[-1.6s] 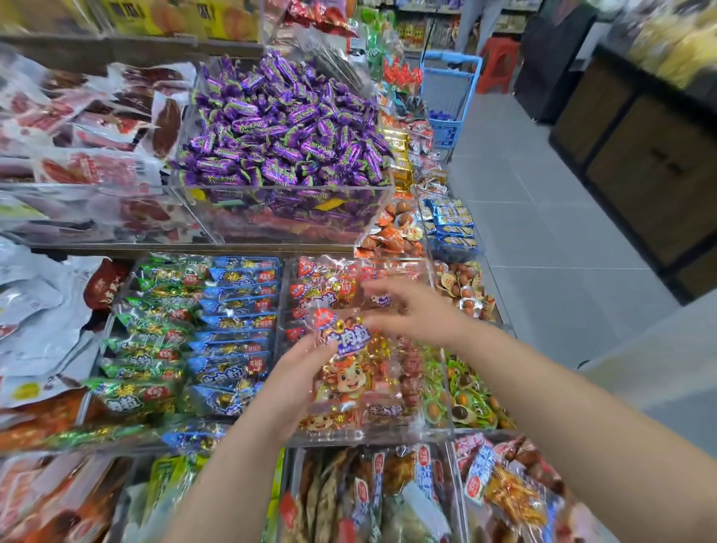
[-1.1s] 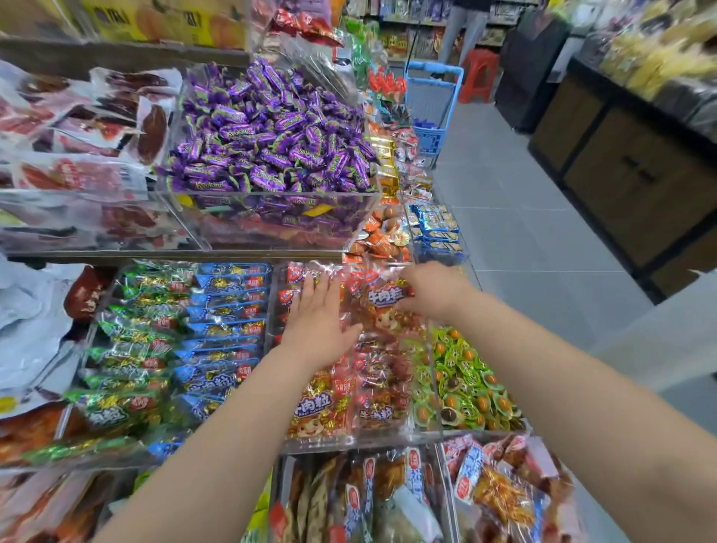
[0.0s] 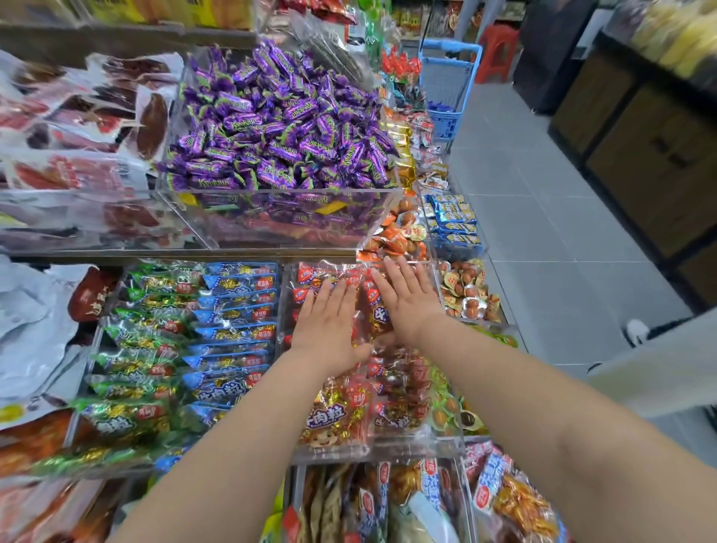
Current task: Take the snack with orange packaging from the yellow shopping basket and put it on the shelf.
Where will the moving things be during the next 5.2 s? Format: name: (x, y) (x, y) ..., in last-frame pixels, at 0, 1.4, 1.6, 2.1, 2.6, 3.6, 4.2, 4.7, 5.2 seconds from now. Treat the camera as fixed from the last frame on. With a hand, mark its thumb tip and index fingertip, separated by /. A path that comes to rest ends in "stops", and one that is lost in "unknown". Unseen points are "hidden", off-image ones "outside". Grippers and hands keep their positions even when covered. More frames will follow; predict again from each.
left hand: (374, 336)/(349, 277) (374, 410)/(343, 349) (371, 406)/(341, 343) outside outside outside outside outside outside
right hand: (374, 333)/(377, 263) (506, 525)/(495, 515) (507, 525)/(495, 515) outside outside outside outside outside outside

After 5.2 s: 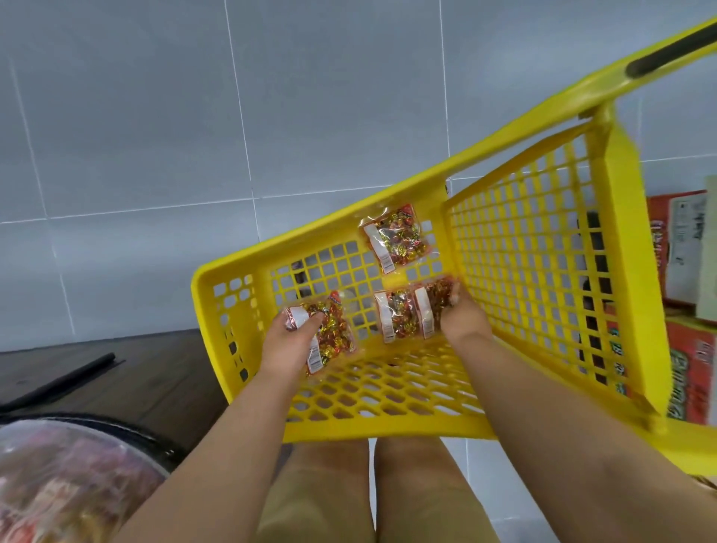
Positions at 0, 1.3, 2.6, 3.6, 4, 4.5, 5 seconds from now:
orange snack packet: (322, 331) hidden hidden hidden hidden hidden outside
orange snack packet: (437, 305) (310, 345) outside outside outside outside outside
orange snack packet: hidden (437, 293) outside outside outside hidden hidden
left hand: (323, 311)/(315, 312) (312, 331)/(296, 326) outside unknown
right hand: (454, 307)/(458, 290) (421, 292)/(437, 287) outside unknown

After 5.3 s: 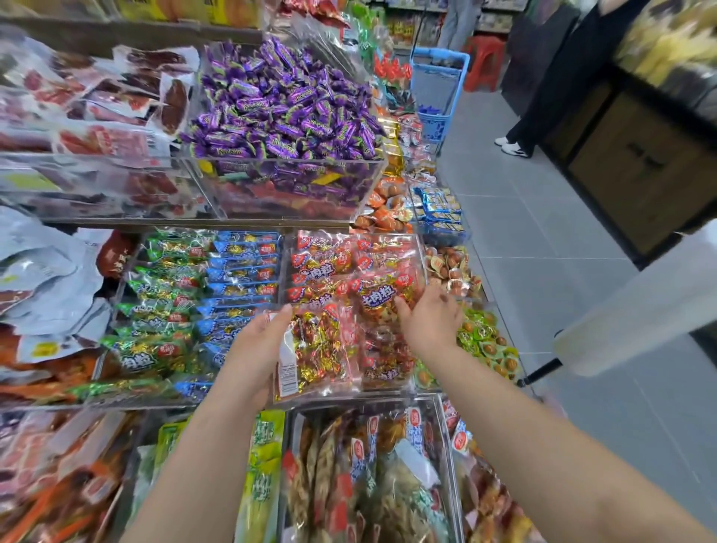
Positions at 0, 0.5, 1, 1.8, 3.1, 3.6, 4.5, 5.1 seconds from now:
orange snack packet: (316, 353) (316, 356) (323, 347) (391, 301) (389, 328) (392, 338) hidden hidden
left hand: (292, 306)/(289, 314) (290, 308)/(289, 317) (292, 316)/(301, 319) (368, 359)/(344, 298) (366, 363)/(366, 331) outside outside outside
right hand: (399, 294)/(421, 295) (381, 328)/(381, 275) (372, 330)/(371, 267) (407, 289)/(398, 261) (401, 326)/(404, 289) outside outside outside

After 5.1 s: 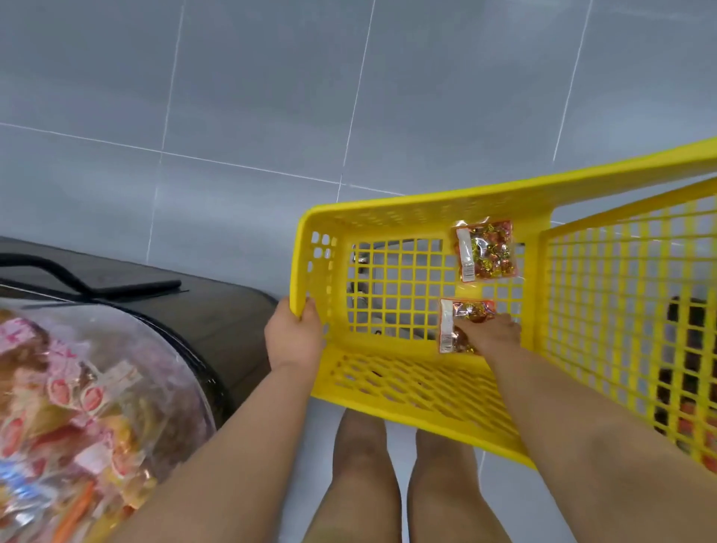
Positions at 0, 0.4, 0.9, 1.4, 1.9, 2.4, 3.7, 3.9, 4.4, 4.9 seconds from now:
orange snack packet: (466, 325) (465, 327) (430, 328) (394, 326) (360, 362) outside outside outside outside hidden
orange snack packet: (485, 250) (485, 250) (485, 250) (479, 253) (464, 333) outside outside outside outside outside
left hand: (305, 295)/(310, 312) (305, 294)/(312, 307) (424, 312)/(421, 306) (385, 306)/(385, 301) (351, 350)/(339, 328) unknown
right hand: (455, 315)/(502, 321) (453, 319)/(490, 317) (457, 287)/(451, 289) (470, 253)/(506, 253) (454, 348)/(461, 321) outside outside outside outside outside

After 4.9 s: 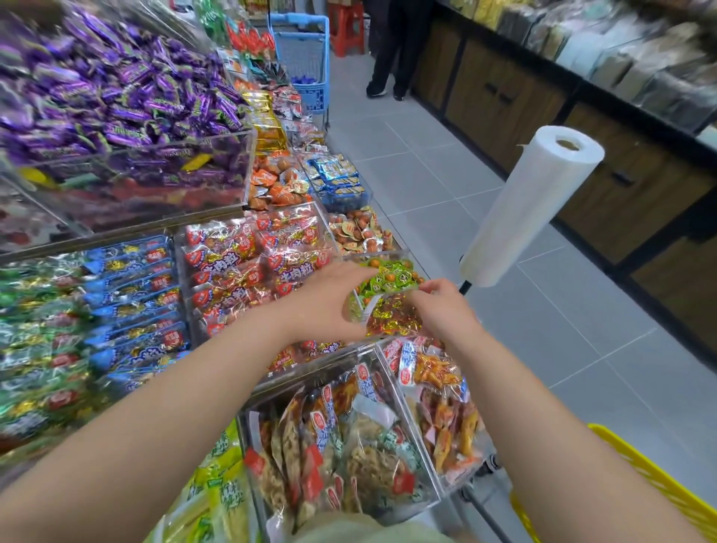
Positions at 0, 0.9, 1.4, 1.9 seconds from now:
orange snack packet: (394, 313) (321, 314) stops
left hand: (366, 327)/(376, 263) (310, 306)/(294, 280) (331, 323)/(328, 258) (333, 325)/(327, 255)
right hand: (411, 294)/(412, 293) (343, 294)/(342, 271) (362, 326)/(355, 319) (361, 325)/(350, 317)

